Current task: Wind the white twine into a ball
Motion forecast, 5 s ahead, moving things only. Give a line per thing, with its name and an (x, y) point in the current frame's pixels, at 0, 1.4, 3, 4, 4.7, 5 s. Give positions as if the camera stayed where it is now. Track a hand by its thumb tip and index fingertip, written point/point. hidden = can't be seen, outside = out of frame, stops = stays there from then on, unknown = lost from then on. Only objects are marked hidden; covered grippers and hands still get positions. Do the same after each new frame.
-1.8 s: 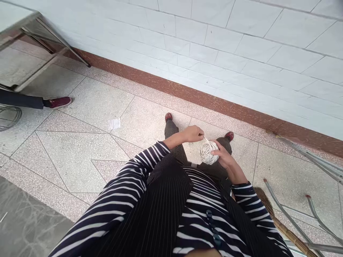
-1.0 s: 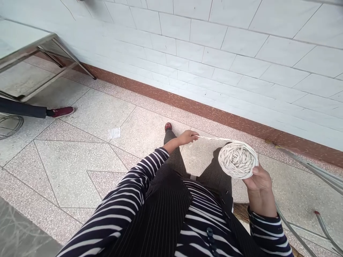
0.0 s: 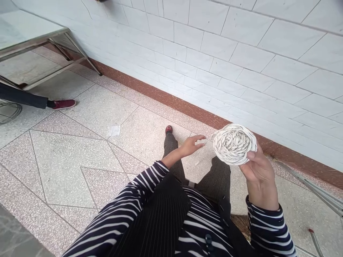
white twine ball: (235, 144) (260, 147) hidden (250, 146) (217, 154) (212, 167)
left hand: (204, 145)/(206, 139) (206, 139)/(208, 135) (198, 141)/(202, 141) (216, 142)/(215, 147) (216, 138)/(209, 146) (207, 149)/(202, 152)
right hand: (242, 150)/(242, 130) (279, 153)/(272, 128) unknown

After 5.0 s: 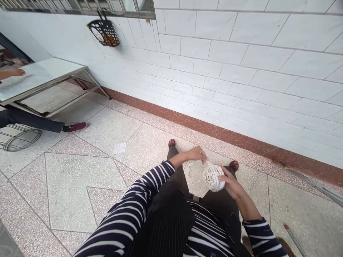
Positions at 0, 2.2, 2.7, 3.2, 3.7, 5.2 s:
white twine ball: (214, 178) (230, 153) (238, 149) (246, 142) (245, 147) (212, 181)
right hand: (218, 176)/(215, 166) (231, 155)/(236, 147) (230, 150)/(248, 145) (234, 149)/(255, 139) (237, 151)/(256, 145) (218, 182)/(213, 172)

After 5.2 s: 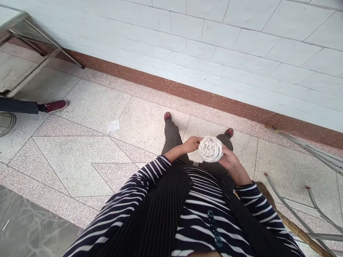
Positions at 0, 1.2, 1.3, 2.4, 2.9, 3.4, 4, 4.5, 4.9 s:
white twine ball: (211, 149) (215, 134) (222, 130) (201, 154) (200, 154) (205, 146) (209, 142) (202, 149) (197, 155)
left hand: (206, 148)/(209, 147) (197, 140)/(198, 144) (198, 144)/(199, 148) (196, 136)/(196, 134) unknown
right hand: (217, 150)/(212, 141) (220, 137)/(225, 124) (223, 133)/(231, 122) (207, 155)/(201, 144) (207, 152)/(201, 142) (209, 149)/(210, 138) (206, 148)/(214, 137) (201, 154)/(207, 142) (198, 160)/(201, 146)

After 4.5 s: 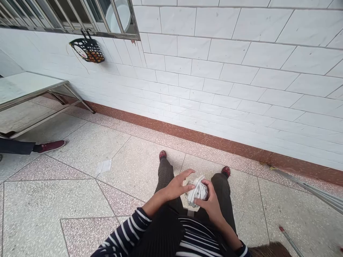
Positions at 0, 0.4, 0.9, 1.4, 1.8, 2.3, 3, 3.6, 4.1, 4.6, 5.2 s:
white twine ball: (197, 192) (192, 200) (189, 206) (190, 206) (191, 206) (191, 203) (199, 212) (194, 204) (193, 209) (193, 200) (189, 196)
left hand: (196, 189)/(197, 174) (194, 194)/(197, 185) (190, 202)/(194, 196) (190, 209)/(190, 189) (192, 212)/(190, 188) (192, 211)/(192, 191) (200, 223)/(203, 196) (195, 198)/(196, 191) (195, 210)/(195, 196) (192, 193)/(193, 189) (186, 189)/(188, 185)
right hand: (196, 199)/(201, 184) (193, 208)/(195, 188) (188, 219)/(189, 192) (187, 222)/(190, 191) (188, 221)/(191, 193) (188, 216)/(191, 192) (201, 194)/(197, 194) (205, 190)/(206, 194) (198, 199)/(201, 207) unknown

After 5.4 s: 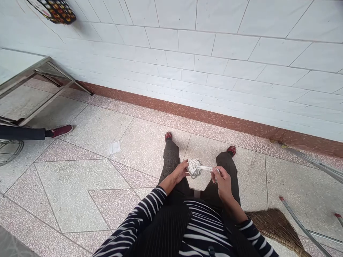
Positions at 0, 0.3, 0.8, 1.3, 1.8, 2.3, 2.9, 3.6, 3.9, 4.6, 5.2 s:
white twine ball: (194, 168) (196, 144) (198, 138) (200, 133) stops
white twine end coil: (210, 169) (223, 171) (213, 152) (209, 144) (209, 159) (223, 160) (223, 165) (215, 177) (211, 178) (208, 171) (210, 173)
left hand: (191, 165)/(193, 160) (192, 147)/(193, 148) unknown
right hand: (213, 168)/(212, 173) (223, 169)/(223, 174) (212, 151)/(212, 155) (208, 141)/(208, 146) (208, 157)/(210, 161) (223, 159)/(224, 162) (221, 161)/(225, 165) (214, 176)/(214, 176) (212, 179)/(212, 183) (208, 180)/(204, 176) (212, 165)/(211, 162)

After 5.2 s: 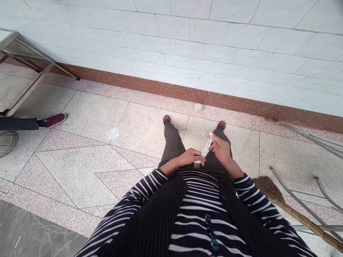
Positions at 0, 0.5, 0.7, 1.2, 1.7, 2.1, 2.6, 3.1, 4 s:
white twine end coil: (207, 146) (201, 148) (202, 145) (203, 148) (205, 145) (201, 153) (201, 148) (206, 138) (202, 148)
left hand: (207, 159)/(205, 164) (201, 131)/(200, 138) (201, 133)/(197, 141) (204, 150)/(206, 148) (201, 151)/(200, 157) (203, 142)/(197, 147) (200, 149)/(204, 143) (194, 151)/(200, 154) (196, 137)/(202, 138)
right hand: (209, 139)/(208, 136) (203, 157)/(199, 155) (203, 155)/(200, 156) (203, 149)/(199, 148) (206, 146)/(202, 146) (200, 157)/(195, 155) (201, 151)/(196, 150) (203, 144)/(202, 132) (201, 167)/(194, 149)

